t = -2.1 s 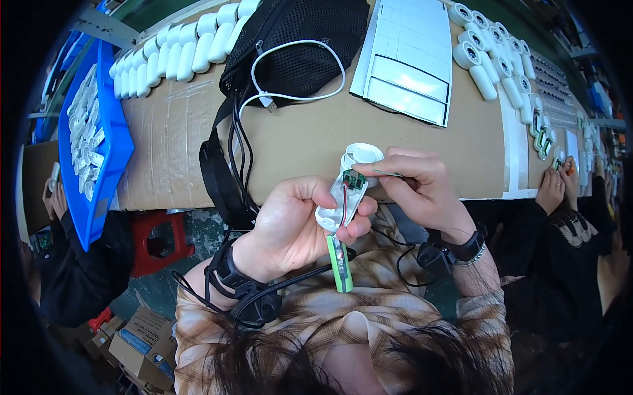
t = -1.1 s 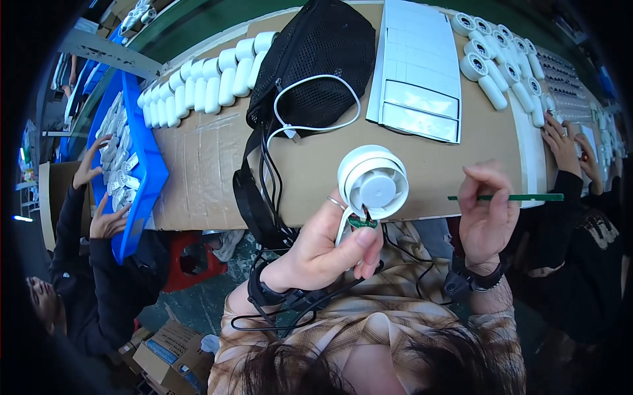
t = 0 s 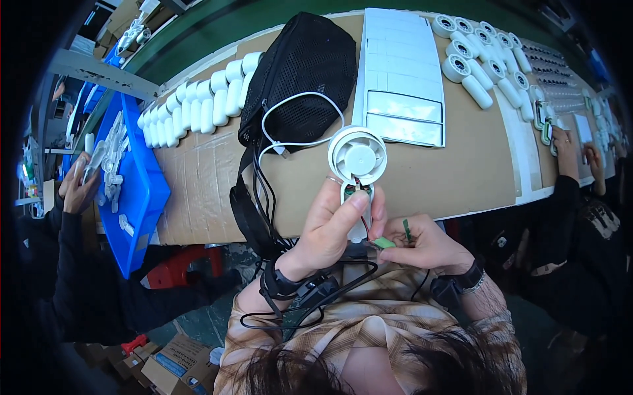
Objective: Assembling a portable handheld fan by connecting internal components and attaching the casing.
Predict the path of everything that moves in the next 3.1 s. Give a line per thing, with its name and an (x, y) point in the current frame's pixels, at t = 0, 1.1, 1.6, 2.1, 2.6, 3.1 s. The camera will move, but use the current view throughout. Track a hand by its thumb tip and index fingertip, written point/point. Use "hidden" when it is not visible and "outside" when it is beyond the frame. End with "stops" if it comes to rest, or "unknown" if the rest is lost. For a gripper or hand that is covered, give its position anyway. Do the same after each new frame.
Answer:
open white handheld fan housing: (357, 178) (377, 164) (364, 152) (371, 178) (369, 180) (366, 177)
green cylindrical battery: (384, 244) (409, 217) (403, 232) (411, 211) (398, 207) (397, 201)
thin green stick tool: (408, 231) (427, 250) (447, 250) (434, 230) (414, 232) (403, 226)
left hand: (360, 193)/(373, 159) (385, 175)/(384, 146) (377, 165)/(374, 132) (385, 192)/(376, 144) (388, 194)/(368, 142) (385, 190)/(368, 144)
right hand: (382, 257)/(373, 244) (411, 226)/(404, 208) (416, 243)/(405, 219) (417, 229)/(412, 210) (407, 223)/(407, 202) (405, 210)/(408, 197)

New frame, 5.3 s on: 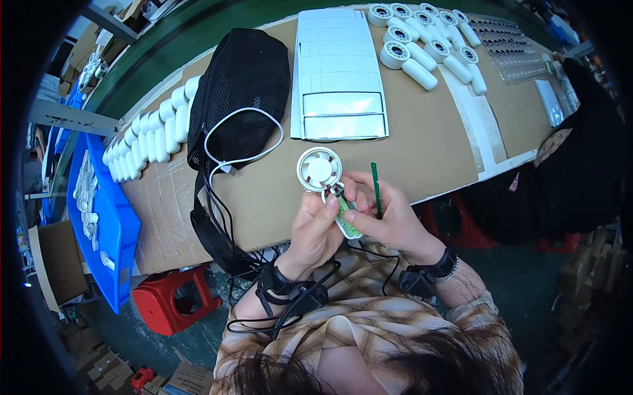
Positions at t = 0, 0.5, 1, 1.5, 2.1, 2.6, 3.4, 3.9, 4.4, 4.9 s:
open white handheld fan housing: (327, 188) (329, 184) (301, 172) (300, 96) (333, 84) (345, 80) (323, 91) (328, 92) (320, 92) (320, 93)
green cylindrical battery: (346, 213) (342, 219) (307, 199) (304, 124) (335, 109) (346, 111) (326, 117) (335, 119) (326, 125) (324, 122)
thin green stick tool: (377, 190) (378, 193) (420, 116) (428, 122) (438, 129) stops
white sheets of adhesive pads: (338, 72) (338, 72) (338, 72) (337, 75) (337, 105) (336, 95) stops
left hand: (334, 194)/(346, 163) (340, 191)/(351, 194) (302, 168)/(312, 169) (303, 90)/(313, 87) (344, 82)/(347, 80) (346, 85)/(349, 77) (331, 94)/(331, 88) (338, 93)/(338, 83) (332, 97)/(330, 85) (331, 98)/(326, 82)
right hand: (347, 217)/(339, 175) (350, 218)/(350, 167) (415, 120)/(425, 89) (367, 95)/(370, 63) (372, 134)/(365, 92) (380, 125)/(369, 109) (366, 137)/(365, 116) (369, 139)/(366, 105) (364, 138)/(359, 116) (361, 135)/(356, 110)

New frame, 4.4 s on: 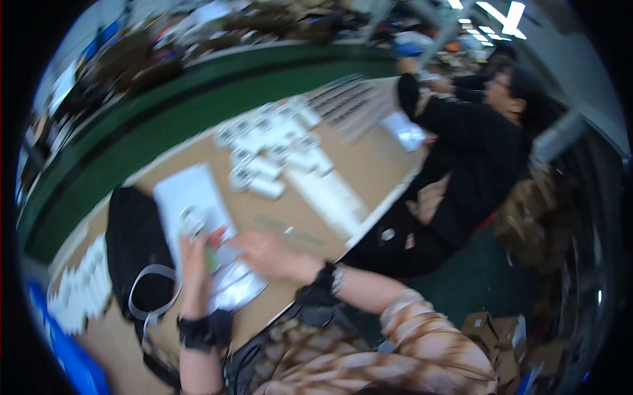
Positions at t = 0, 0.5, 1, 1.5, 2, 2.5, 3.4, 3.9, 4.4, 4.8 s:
open white handheld fan housing: (197, 231) (197, 231) (196, 237) (191, 234) (186, 229) (191, 231) (204, 229) (207, 238) (213, 248) (212, 248)
green cylindrical battery: (211, 258) (209, 254) (210, 260) (210, 256) (205, 250) (208, 256) (216, 250) (215, 259) (218, 272) (216, 271)
small adhesive foam pad: hidden hidden hidden hidden hidden (236, 238) (247, 245) (255, 240) (222, 267) (216, 270)
left hand: (207, 234)/(203, 221) (207, 234)/(200, 219) (205, 237)/(196, 222) (200, 234)/(193, 222) (194, 227)/(190, 220) (201, 231)/(194, 219) (209, 229)/(206, 218) (209, 235)/(211, 228) (205, 238)/(221, 229) (185, 231)/(220, 221)
right hand: (243, 258)/(232, 243) (240, 257)/(229, 237) (238, 253)/(234, 228) (234, 256)/(233, 226) (234, 243)/(230, 234) (237, 247)/(235, 238) (247, 245)/(243, 239) (266, 237)/(259, 231) (229, 257)/(230, 228) (222, 262)/(227, 234)

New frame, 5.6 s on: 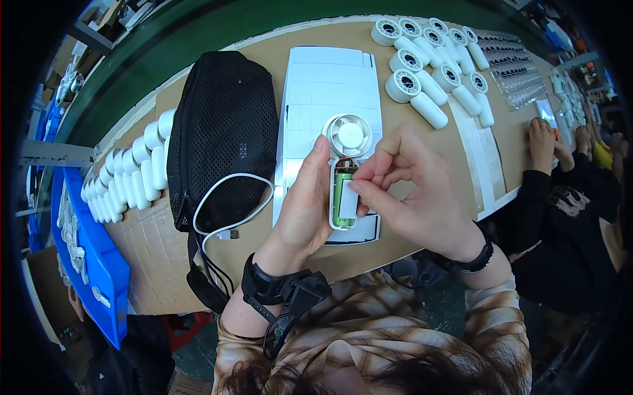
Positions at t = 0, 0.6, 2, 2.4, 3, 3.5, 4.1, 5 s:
open white handheld fan housing: (346, 164) (344, 161) (308, 162) (357, 175) (504, 117) (495, 125) (401, 202) (441, 145)
green cylindrical battery: (342, 199) (345, 199) hidden hidden (505, 132) (497, 146) (445, 236) (460, 167)
small adhesive foam pad: (348, 199) (349, 195) hidden hidden (507, 130) (500, 145) (487, 152) (464, 164)
left hand: (316, 131)/(368, 132) (331, 143)/(357, 137) (343, 167)/(331, 147) (395, 189)/(381, 162) (347, 268)/(330, 196) (410, 239)/(407, 191) (457, 236)/(450, 202) (433, 200)/(425, 167)
right hand: (360, 186)/(381, 172) (360, 187)/(375, 144) (349, 203)/(343, 187) (381, 219)/(367, 205) (509, 137)/(498, 135) (506, 153)/(493, 145) (453, 249)/(447, 222) (478, 171)/(462, 157)

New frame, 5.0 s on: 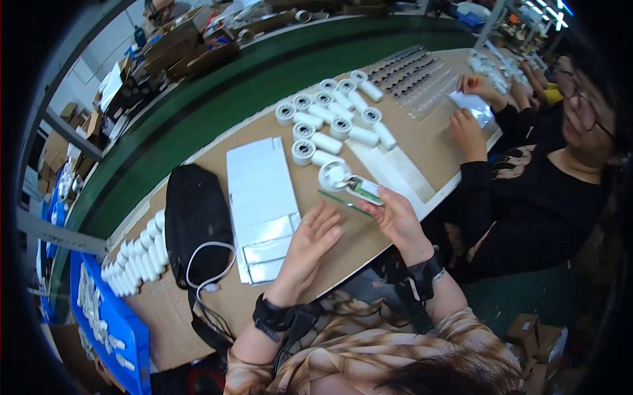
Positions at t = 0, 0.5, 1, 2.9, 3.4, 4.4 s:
open white handheld fan housing: (347, 183) (416, 130) (411, 153) hidden hidden hidden
green cylindrical battery: (367, 193) (423, 139) hidden hidden hidden hidden
small adhesive foam pad: (369, 189) (425, 137) hidden hidden hidden hidden
assembled white handheld fan: (315, 156) (315, 156) (315, 156) (315, 156) (313, 155) (236, 208)
assembled white handheld fan: (315, 136) (315, 136) (315, 136) (315, 136) (310, 136) (247, 187)
left hand: (332, 225)/(330, 205) (297, 284)/(300, 256) unknown
right hand: (381, 188)/(368, 184) (431, 142)/(426, 140) (534, 210)/(523, 128) unknown

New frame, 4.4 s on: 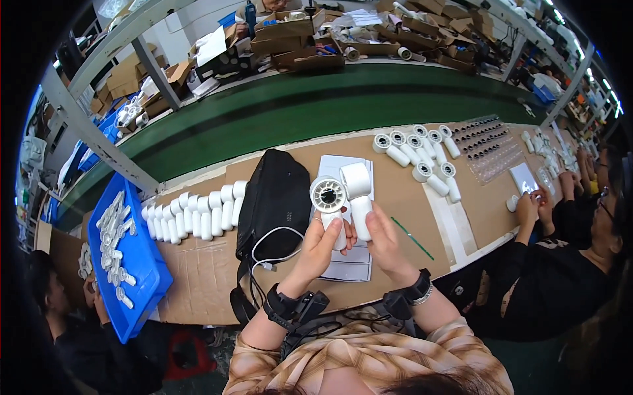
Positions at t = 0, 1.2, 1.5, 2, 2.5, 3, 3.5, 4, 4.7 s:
assembled white handheld fan: (330, 207) (325, 234) (321, 232) (313, 233) (297, 232) (290, 246) (277, 249) (282, 239) (304, 242)
assembled white handheld fan: (359, 196) (377, 219) (373, 220) (376, 217) (406, 221) (403, 233) (383, 234) (371, 232) (365, 233)
left hand: (338, 222)/(345, 211) (324, 242)/(337, 237) (321, 238)/(335, 236) (311, 234)/(338, 235) (284, 235)/(315, 235) (282, 248)/(292, 271) (276, 280)/(273, 282) (271, 238)/(286, 261) (307, 257)/(313, 245)
right hand: (364, 224)/(354, 203) (383, 228)/(371, 218) (379, 228)/(367, 218) (390, 223)/(369, 216) (411, 228)/(390, 224) (407, 239)/(405, 251) (396, 234)/(375, 248) (384, 233)/(359, 238) (371, 243)/(357, 229)

